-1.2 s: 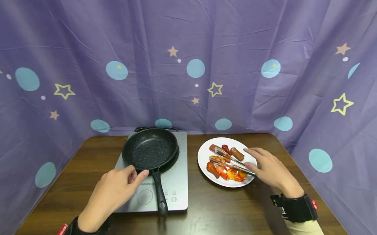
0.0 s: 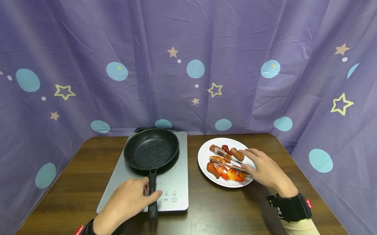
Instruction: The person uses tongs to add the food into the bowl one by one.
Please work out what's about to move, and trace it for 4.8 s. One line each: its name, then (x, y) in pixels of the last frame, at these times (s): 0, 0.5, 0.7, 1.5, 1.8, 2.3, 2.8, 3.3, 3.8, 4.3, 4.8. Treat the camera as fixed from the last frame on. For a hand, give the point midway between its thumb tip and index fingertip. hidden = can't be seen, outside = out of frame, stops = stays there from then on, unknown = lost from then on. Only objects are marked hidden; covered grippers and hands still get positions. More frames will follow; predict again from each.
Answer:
left hand: (151, 194) (131, 192) (124, 191) (114, 170) (112, 171) stops
right hand: (237, 158) (234, 158) (234, 158) (233, 159) (232, 159) (232, 160) (233, 165) (236, 161) (237, 164) (235, 169) (232, 173)

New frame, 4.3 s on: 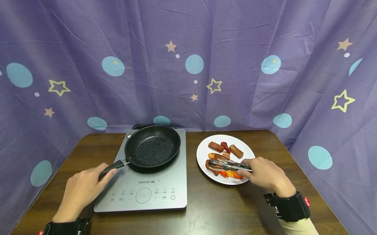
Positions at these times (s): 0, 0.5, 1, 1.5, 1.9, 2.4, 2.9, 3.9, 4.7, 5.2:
metal tongs: (234, 166) (232, 167) (230, 167) (229, 167) (230, 165) (225, 156) (197, 135) (165, 137) (169, 135) (175, 133)
chicken drumstick: (211, 167) (211, 167) (210, 165) (209, 164) (210, 162) (206, 149) (178, 132) (151, 137) stops
right hand: (234, 167) (230, 170) (228, 169) (227, 168) (229, 166) (225, 158) (197, 138) (167, 140) (170, 136) (177, 135)

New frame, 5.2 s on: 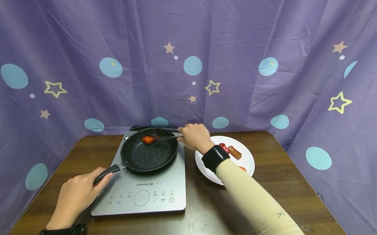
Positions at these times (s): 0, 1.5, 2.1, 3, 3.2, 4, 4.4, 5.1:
metal tongs: (173, 134) (231, 158) (233, 160) (233, 160) (233, 160) (232, 157) (219, 147) (175, 145)
orange chicken wing: (215, 159) (215, 159) (215, 159) (212, 157) (212, 157) (211, 152) (197, 142) (155, 145)
right hand: (175, 136) (232, 159) (232, 162) (231, 163) (230, 163) (231, 159) (218, 150) (177, 147)

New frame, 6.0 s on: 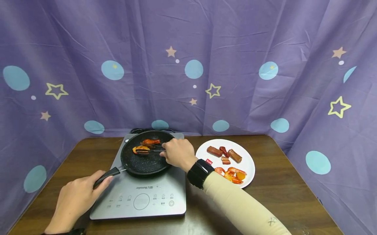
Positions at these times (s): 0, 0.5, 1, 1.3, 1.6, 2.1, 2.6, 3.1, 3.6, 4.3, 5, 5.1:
metal tongs: (156, 149) (156, 149) (156, 149) (165, 145) (196, 138) (226, 144) (229, 151) (230, 153) (230, 153) (230, 154) (230, 153) (228, 151)
right hand: (159, 152) (160, 151) (161, 151) (168, 148) (196, 141) (224, 147) (228, 153) stops

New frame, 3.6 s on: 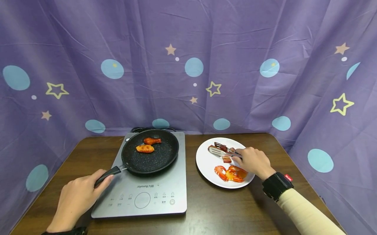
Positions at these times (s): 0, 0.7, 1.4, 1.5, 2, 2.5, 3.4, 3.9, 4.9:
metal tongs: (231, 152) (231, 153) (231, 151) (229, 150) (202, 140) (177, 140) (174, 143) (174, 143) (177, 141)
reddish-brown meat slab: (216, 149) (215, 150) (215, 147) (212, 145) (183, 138) (164, 141) (162, 145) stops
right hand: (229, 155) (229, 156) (229, 155) (228, 154) (202, 143) (182, 144) (177, 146) (177, 146) (182, 143)

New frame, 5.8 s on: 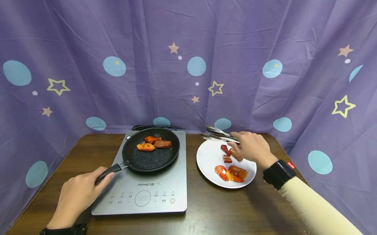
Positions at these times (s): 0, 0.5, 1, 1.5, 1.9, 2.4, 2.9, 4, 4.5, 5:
metal tongs: (226, 137) (241, 146) (240, 150) (238, 151) (238, 153) (239, 153) (240, 153) (203, 140) (172, 145) (160, 148)
small dark red meat piece: (225, 149) (225, 149) (225, 149) (225, 149) (226, 149) (227, 149) (227, 149) (185, 136) (156, 144) (148, 150)
right hand: (225, 139) (241, 152) (240, 156) (239, 158) (237, 158) (239, 159) (239, 158) (204, 145) (174, 147) (165, 152)

